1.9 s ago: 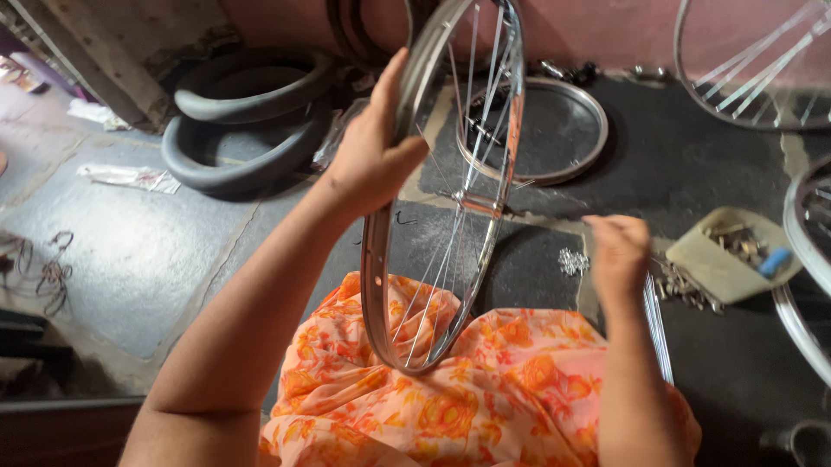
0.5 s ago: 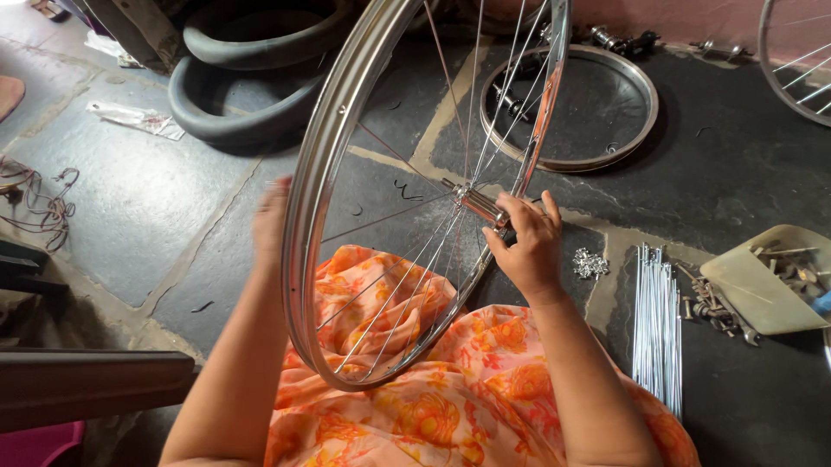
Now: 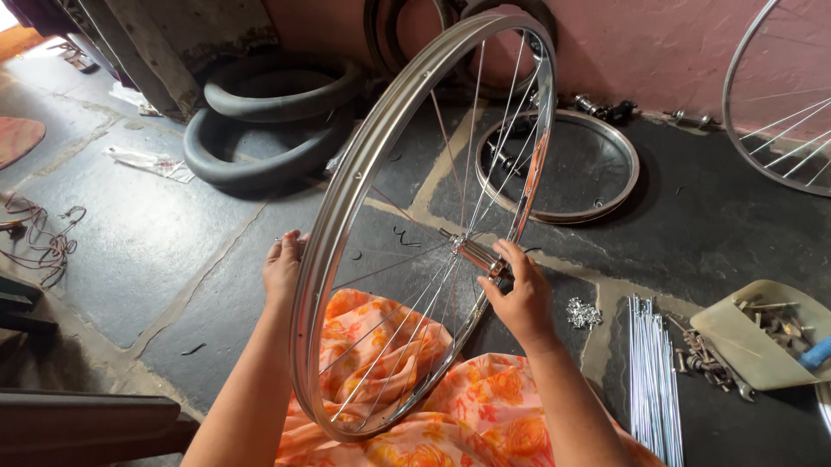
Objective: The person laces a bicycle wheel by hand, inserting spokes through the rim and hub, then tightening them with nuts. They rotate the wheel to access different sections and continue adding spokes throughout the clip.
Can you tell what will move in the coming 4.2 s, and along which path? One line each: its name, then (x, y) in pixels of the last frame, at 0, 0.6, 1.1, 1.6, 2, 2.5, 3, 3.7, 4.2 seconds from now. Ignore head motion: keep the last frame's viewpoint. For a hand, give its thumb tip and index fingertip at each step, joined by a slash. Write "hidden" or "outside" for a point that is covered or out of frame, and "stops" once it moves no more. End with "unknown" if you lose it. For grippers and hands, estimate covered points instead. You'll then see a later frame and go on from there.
partly laced silver bicycle wheel: (426, 226) (418, 222) (415, 222) (411, 222) (409, 221) (403, 220) (398, 221) (401, 221) (411, 221)
thin steel spoke: hidden hidden (397, 236) (398, 237) (403, 238) (406, 242) (405, 242) (428, 246) (432, 251)
left hand: (286, 227)/(299, 225) (335, 224)/(343, 225) (350, 213)/(360, 212) (348, 213)/(357, 210) (364, 213)/(368, 206) (382, 228)/(384, 221) (369, 224)/(365, 215) (401, 231)/(406, 225) (294, 304)/(308, 206)
right hand: (480, 277)/(502, 240) (479, 279)/(507, 236) (477, 279)/(507, 238) (478, 280)/(507, 238) (478, 280)/(509, 239) (478, 280)/(509, 242) (475, 280)/(508, 240) (473, 279)/(493, 259) (488, 274)/(498, 272)

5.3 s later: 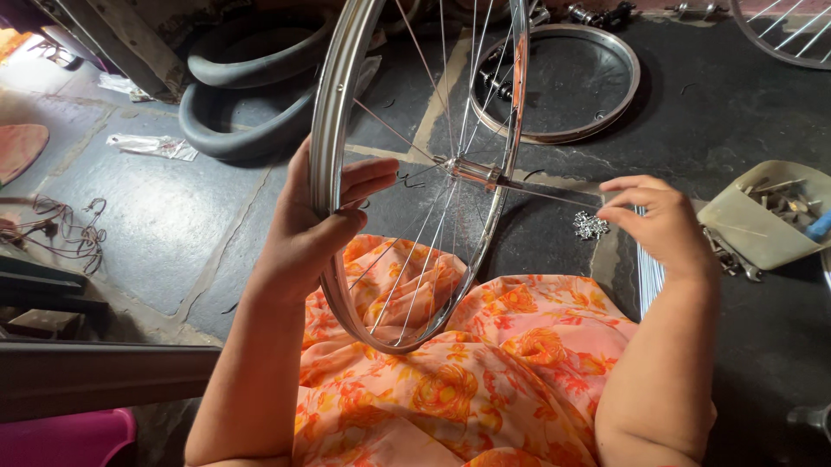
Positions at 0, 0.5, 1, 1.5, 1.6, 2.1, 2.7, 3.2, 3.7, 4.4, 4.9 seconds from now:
partly laced silver bicycle wheel: (422, 149) (419, 150) (420, 150) (420, 151) (418, 152) (398, 148) (425, 137) (430, 125) (420, 119) (428, 121) (436, 123)
thin steel spoke: (571, 193) (572, 193) (591, 194) (597, 198) (617, 202) hidden hidden hidden hidden hidden hidden
thin steel spoke: hidden hidden hidden hidden hidden hidden hidden hidden (668, 156) (611, 166) (599, 188)
left hand: (359, 218)/(332, 123) (355, 217)/(329, 123) (357, 221)/(332, 126) (352, 224)/(328, 126) (351, 221)/(326, 125) (333, 221)/(301, 126) (312, 175)/(297, 86) (311, 146)/(297, 58) (286, 128)/(279, 41) (283, 131)/(279, 46) (292, 135)/(287, 51)
right hand: (606, 215)/(606, 209) (620, 211)/(624, 199) (641, 212)/(645, 208) (646, 214)/(648, 206) (667, 216)/(670, 211) (662, 266)/(703, 268) (649, 292)/(676, 290) (654, 291)/(666, 292) (672, 181)/(667, 173) (630, 170)/(620, 162) (605, 182)/(597, 190)

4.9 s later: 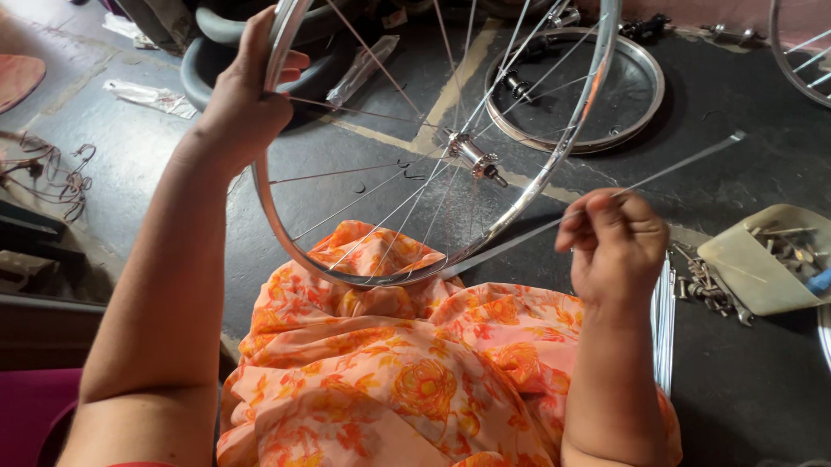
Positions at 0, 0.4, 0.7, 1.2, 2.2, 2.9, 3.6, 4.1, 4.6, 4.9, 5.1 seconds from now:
partly laced silver bicycle wheel: (435, 110) (436, 112) (426, 113) (426, 114) (424, 114) (421, 114) (410, 115) (410, 117) (413, 113) stops
thin steel spoke: (597, 204) (642, 178) (625, 178) (593, 179) (605, 177) (555, 209) (531, 220) (530, 221) (498, 188) (495, 172) (492, 164)
left hand: (279, 103)/(279, 7) (275, 102)/(277, 9) (271, 103)/(265, 7) (268, 106)/(264, 14) (265, 112)/(268, 15) (269, 106)/(263, 15) (263, 112)/(248, 20) (262, 112)/(250, 21) (273, 115)/(250, 23) (287, 126)/(267, 32) (298, 148)/(276, 42)
right hand: (605, 198)/(595, 205) (648, 170)/(649, 175) (615, 169)/(616, 173) (590, 171)/(588, 175) (606, 168)/(602, 172) (545, 195)/(549, 200) (520, 204)/(527, 209) (519, 204)/(526, 210) (536, 201)/(535, 204) (550, 193)/(547, 197) (552, 185)/(549, 188)

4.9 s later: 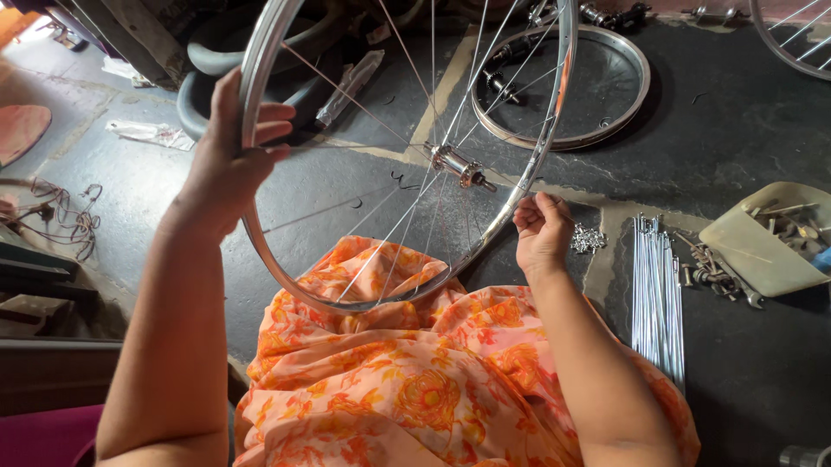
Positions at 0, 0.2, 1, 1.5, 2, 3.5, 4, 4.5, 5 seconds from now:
partly laced silver bicycle wheel: (409, 127) (402, 129) (427, 151) (396, 158) (388, 158) (399, 167) (403, 156) (441, 152) (435, 130)
thin steel spoke: (487, 178) (483, 170) hidden hidden (390, 102) (426, 90) (426, 84) hidden hidden
left hand: (276, 155)/(250, 68) (288, 177)/(258, 77) (355, 170)/(377, 164) (383, 149)/(387, 157) (349, 77)/(346, 82) (413, 28)/(431, 5) (383, 44)/(404, 27) (309, 144)/(351, 122) (338, 139)/(339, 40)
right hand: (544, 194)/(541, 198) (544, 187)/(542, 189) (510, 188)/(500, 166) (503, 195)/(496, 171) (498, 198)/(488, 176) (486, 201)/(482, 175) (485, 200)/(481, 172) (492, 193)/(493, 181) (505, 201)/(508, 183)

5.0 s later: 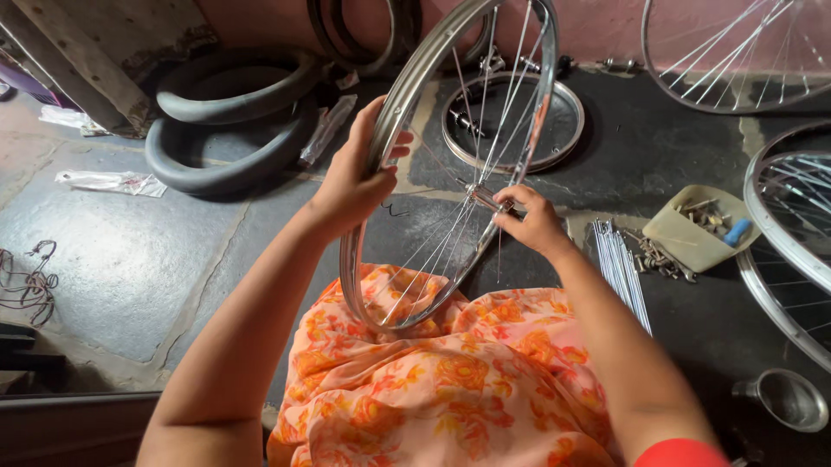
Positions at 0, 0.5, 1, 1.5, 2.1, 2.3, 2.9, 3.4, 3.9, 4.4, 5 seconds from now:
partly laced silver bicycle wheel: (449, 162) (468, 141) (495, 141) (519, 144) (520, 143) (520, 142) (521, 146) (519, 143) (516, 143) (504, 150) (485, 163)
thin steel spoke: hidden hidden hidden (521, 159) (524, 149) (520, 157) (520, 138) (521, 142) (517, 143) (509, 149) (513, 162)
left hand: (384, 173)/(388, 97) (346, 130)/(372, 63) (375, 111)/(406, 42) (409, 94)/(453, 33) (417, 93)/(459, 30) (419, 93)/(461, 31) (427, 96)/(465, 36) (422, 99)/(460, 34) (415, 105)/(455, 35) (489, 78)/(481, 57) (490, 93)/(495, 62)
right hand: (500, 216)/(501, 201) (480, 214)/(474, 218) (483, 225)/(489, 228) (514, 187)/(505, 183) (523, 171)/(514, 171) (524, 176)/(522, 174) (522, 157)/(527, 159) (522, 160)/(528, 163) (519, 160)/(525, 163) (516, 167)/(519, 166) (523, 189)/(514, 181)

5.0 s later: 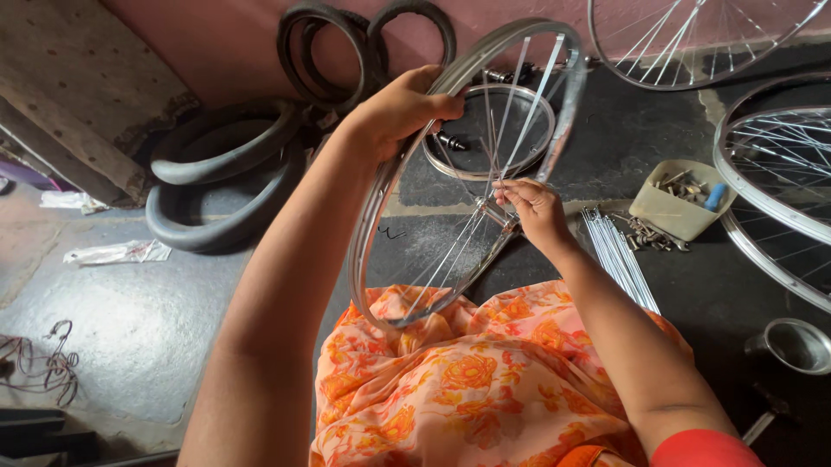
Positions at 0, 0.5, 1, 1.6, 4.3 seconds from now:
partly laced silver bicycle wheel: (467, 174) (462, 183) (450, 175) (463, 165) (449, 181)
left hand: (459, 113)/(459, 85) (438, 150)/(454, 107) (410, 232)/(431, 179) (431, 236)/(453, 192) (434, 246)/(453, 202)
right hand: (507, 192)/(497, 185) (493, 182)/(487, 175) (478, 196)/(471, 186) (472, 200)/(477, 177) unknown

